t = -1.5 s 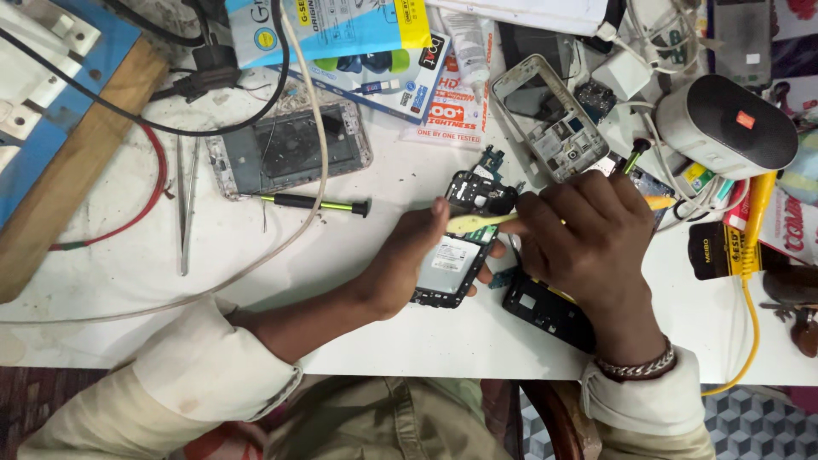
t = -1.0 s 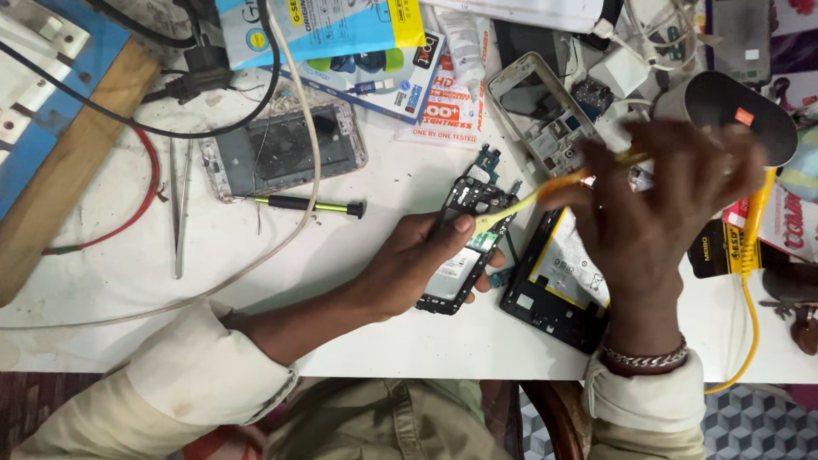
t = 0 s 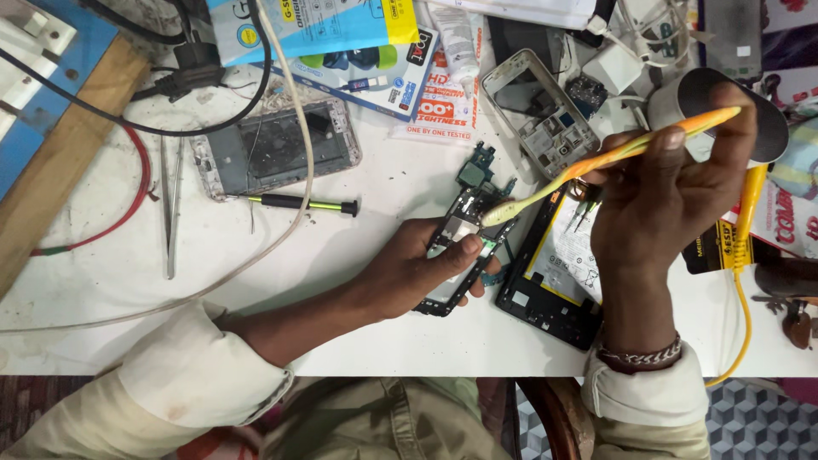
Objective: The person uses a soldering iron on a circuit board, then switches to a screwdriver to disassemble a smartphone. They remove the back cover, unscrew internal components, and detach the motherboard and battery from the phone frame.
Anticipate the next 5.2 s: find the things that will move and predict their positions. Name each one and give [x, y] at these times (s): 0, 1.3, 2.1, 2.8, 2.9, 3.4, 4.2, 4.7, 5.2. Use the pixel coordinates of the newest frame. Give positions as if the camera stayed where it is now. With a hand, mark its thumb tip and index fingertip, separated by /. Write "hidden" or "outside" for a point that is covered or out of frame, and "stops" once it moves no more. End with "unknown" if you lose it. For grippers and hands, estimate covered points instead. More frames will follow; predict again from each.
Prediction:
yellow and orange toothbrush: [603, 158] [575, 166] [573, 175] [549, 187] [540, 188] [533, 204] [507, 208] [522, 204] [570, 181]
black opened smartphone frame: [464, 250] [467, 252] [455, 246] [449, 239] [449, 239] [448, 229] [446, 226] [443, 225] [440, 220]
left hand: [475, 242]/[494, 239] [455, 239]/[491, 239] [425, 207]/[486, 229] [416, 197]/[483, 226] [418, 196]/[484, 223] [418, 193]/[478, 225] [416, 194]/[475, 219] [415, 192]/[477, 213] [409, 191]/[472, 203]
right hand: [662, 133]/[696, 100] [634, 139]/[676, 114] [615, 148]/[661, 112] [591, 167]/[638, 146] [587, 166]/[631, 148] [558, 174]/[596, 147] [539, 189]/[579, 164] [562, 169]/[601, 142] [607, 162]/[652, 145]

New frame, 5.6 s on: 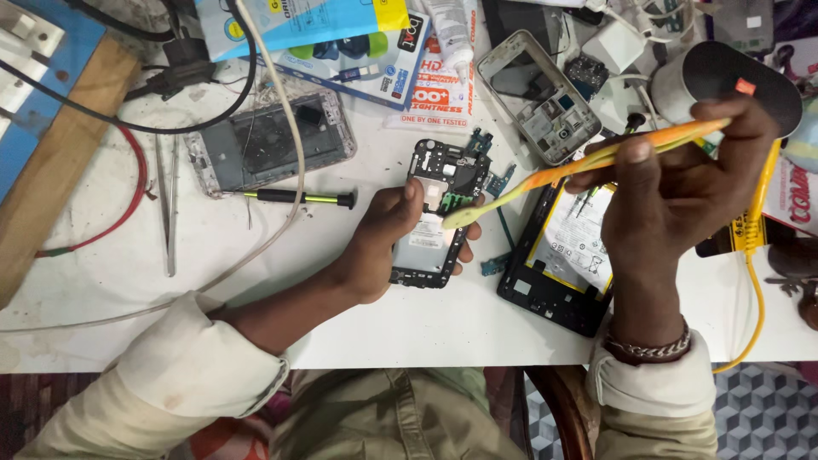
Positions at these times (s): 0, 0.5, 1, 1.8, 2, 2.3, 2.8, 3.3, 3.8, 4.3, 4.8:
yellow and orange toothbrush: [582, 165] [519, 206] [498, 199] [508, 204] [537, 193] [571, 175] [670, 118] [645, 118] [662, 73] [598, 106] [585, 125]
black opened smartphone frame: [436, 215] [434, 214] [437, 211] [437, 212] [437, 213] [442, 228] [434, 205] [441, 220] [447, 256] [443, 254] [452, 256]
small blue-green motherboard: [481, 146] [481, 146] [481, 146] [481, 146] [481, 146] [481, 146] [481, 146] [481, 146] [481, 146] [481, 146] [513, 159]
left hand: [410, 184]/[470, 201] [402, 172]/[471, 190] [402, 173]/[472, 201] [409, 178]/[470, 206] [414, 178]/[473, 206] [431, 197]/[479, 229] [448, 202]/[466, 197] [457, 217]/[450, 157] [457, 238]/[464, 190] [439, 222]/[435, 192] [466, 177]/[496, 151]
right hand: [625, 136]/[684, 108] [547, 177]/[581, 147] [524, 181]/[561, 159] [543, 172]/[575, 149] [578, 159]/[620, 141] [620, 145]/[664, 134] [737, 119]/[777, 114] [717, 126]/[755, 110] [686, 101]/[706, 138] [624, 114]/[589, 113] [606, 161]/[574, 138]

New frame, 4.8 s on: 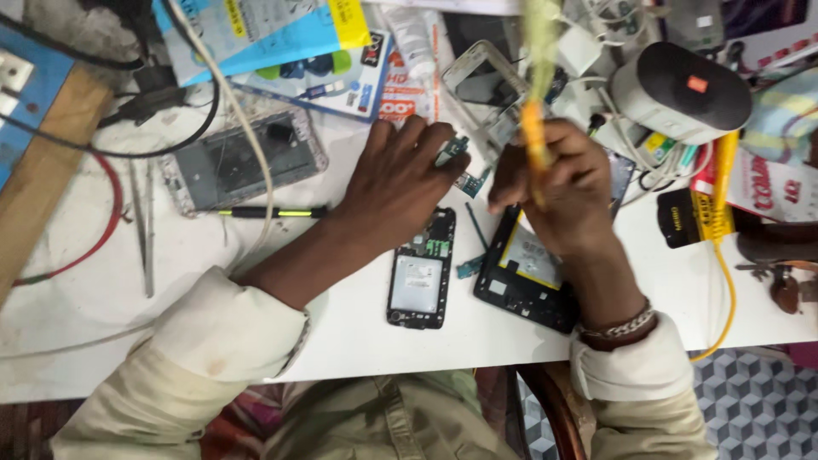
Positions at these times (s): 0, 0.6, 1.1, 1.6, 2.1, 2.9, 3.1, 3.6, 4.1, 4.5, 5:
yellow and orange toothbrush: [534, 128] [518, 138] [530, 138] [526, 145] [528, 150] [530, 149] [511, 163] [586, 122] [560, 137] [530, 144] [527, 152]
small blue-green motherboard: [460, 166] [471, 163] [461, 116] [446, 119] [428, 128] [431, 141] [438, 141] [430, 141] [425, 156] [420, 149] [417, 154]
left hand: [433, 186]/[459, 158] [449, 200]/[458, 167] [447, 148]/[444, 113] [436, 149]/[418, 90] [437, 152]/[432, 101] [431, 161]/[439, 114] [434, 159]/[442, 115] [427, 156]/[437, 118] [426, 162]/[445, 132] [435, 154]/[421, 122] [436, 158]/[414, 130]
right hand: [556, 161]/[526, 141] [527, 150]/[531, 145] [534, 149]/[533, 144] [517, 142]/[533, 146] [515, 142]/[529, 150] [517, 142]/[534, 159] [505, 152]/[531, 169] [583, 116]/[580, 156] [549, 126]/[564, 162] [522, 137]/[538, 161] [511, 142]/[534, 164]

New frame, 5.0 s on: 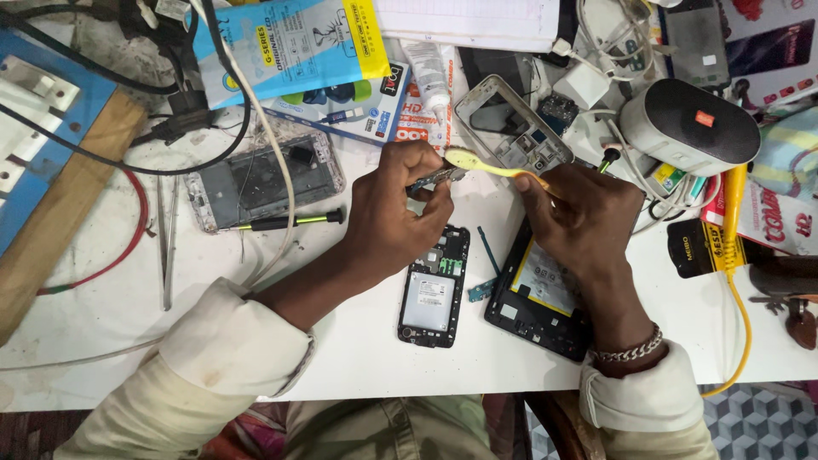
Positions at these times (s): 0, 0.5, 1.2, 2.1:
small blue-green motherboard: [436, 180] [430, 162] [436, 161] [445, 162]
left hand: [447, 184]/[427, 157] [439, 175]/[425, 157] [433, 174]/[432, 163] [442, 172]/[445, 145]
right hand: [519, 170]/[541, 191] [527, 162]/[546, 176] [536, 173]/[547, 166] [542, 176]/[546, 164]

